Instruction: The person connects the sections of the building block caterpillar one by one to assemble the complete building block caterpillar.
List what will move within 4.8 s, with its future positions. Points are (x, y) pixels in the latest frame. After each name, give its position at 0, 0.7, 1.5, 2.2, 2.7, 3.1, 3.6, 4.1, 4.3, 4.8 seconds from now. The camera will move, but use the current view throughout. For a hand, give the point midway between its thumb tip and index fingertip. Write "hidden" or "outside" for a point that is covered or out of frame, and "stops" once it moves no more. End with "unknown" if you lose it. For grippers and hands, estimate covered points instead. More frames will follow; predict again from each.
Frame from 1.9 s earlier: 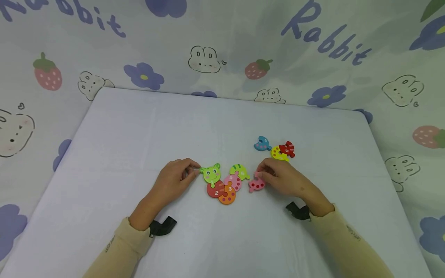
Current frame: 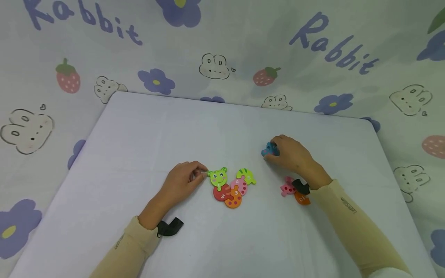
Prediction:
blue caterpillar block: (270, 150) (261, 175) (256, 184) (253, 184) stops
orange caterpillar tail block: (302, 198) (302, 198) (302, 198) (302, 198) (302, 198) (302, 198) (304, 191) (305, 190) (306, 187) (307, 180)
right hand: (266, 151) (259, 178) (252, 187) (250, 188) (262, 184) (291, 183) (297, 195) (296, 194) (297, 192) (295, 178)

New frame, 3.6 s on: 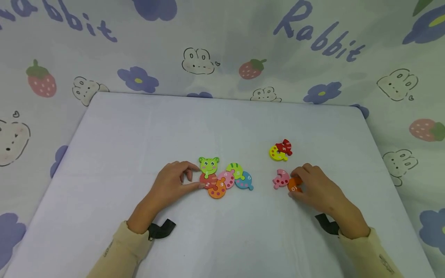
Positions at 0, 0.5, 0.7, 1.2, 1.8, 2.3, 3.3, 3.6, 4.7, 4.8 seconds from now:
yellow spotted caterpillar block: (277, 154) (277, 154) (277, 154) (277, 154) (264, 155) (259, 159) (262, 170) (258, 182) (253, 189) (253, 189)
orange caterpillar tail block: (295, 185) (295, 184) (296, 181) (297, 174) hidden hidden hidden (296, 177) stops
right hand: (289, 189) (288, 188) (289, 185) (286, 172) (264, 162) (259, 162) (259, 173) (253, 186) (249, 193) (249, 193)

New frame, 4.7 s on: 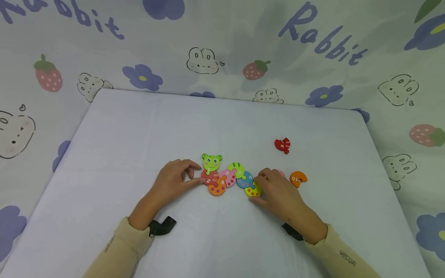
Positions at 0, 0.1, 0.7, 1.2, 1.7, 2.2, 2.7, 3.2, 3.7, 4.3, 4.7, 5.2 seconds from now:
red striped caterpillar block: (282, 145) (282, 145) (282, 145) (282, 145) (282, 146) (282, 147) (283, 153) (283, 161) (280, 165) (263, 181) stops
right hand: (250, 194) (250, 194) (263, 178) (277, 157) (278, 148) (279, 149) (279, 155) (277, 164) (273, 167) (258, 184) stops

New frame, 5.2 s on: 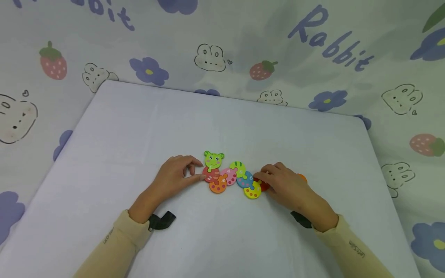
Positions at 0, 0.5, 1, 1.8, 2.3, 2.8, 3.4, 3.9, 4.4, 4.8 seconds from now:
pink spotted caterpillar block: hidden hidden (279, 181) (276, 173) (271, 174) stops
orange caterpillar tail block: (302, 178) (302, 178) (302, 178) (302, 178) (302, 178) (302, 178) (302, 178) (302, 178) (301, 179) (309, 203)
right hand: (257, 185) (263, 184) (273, 187) (267, 177) (264, 179) (266, 181) (277, 174) (292, 176) (295, 182) (299, 183)

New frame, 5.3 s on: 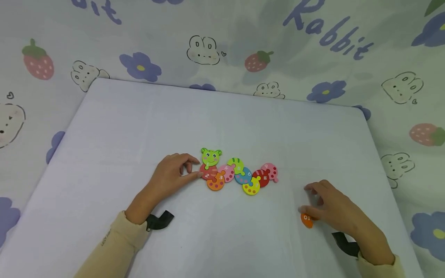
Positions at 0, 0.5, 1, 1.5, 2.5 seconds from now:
orange caterpillar tail block: (307, 220) (303, 203) (306, 202) (299, 201) (280, 181)
right hand: (300, 202) (302, 200) (297, 205) (295, 203) (275, 184)

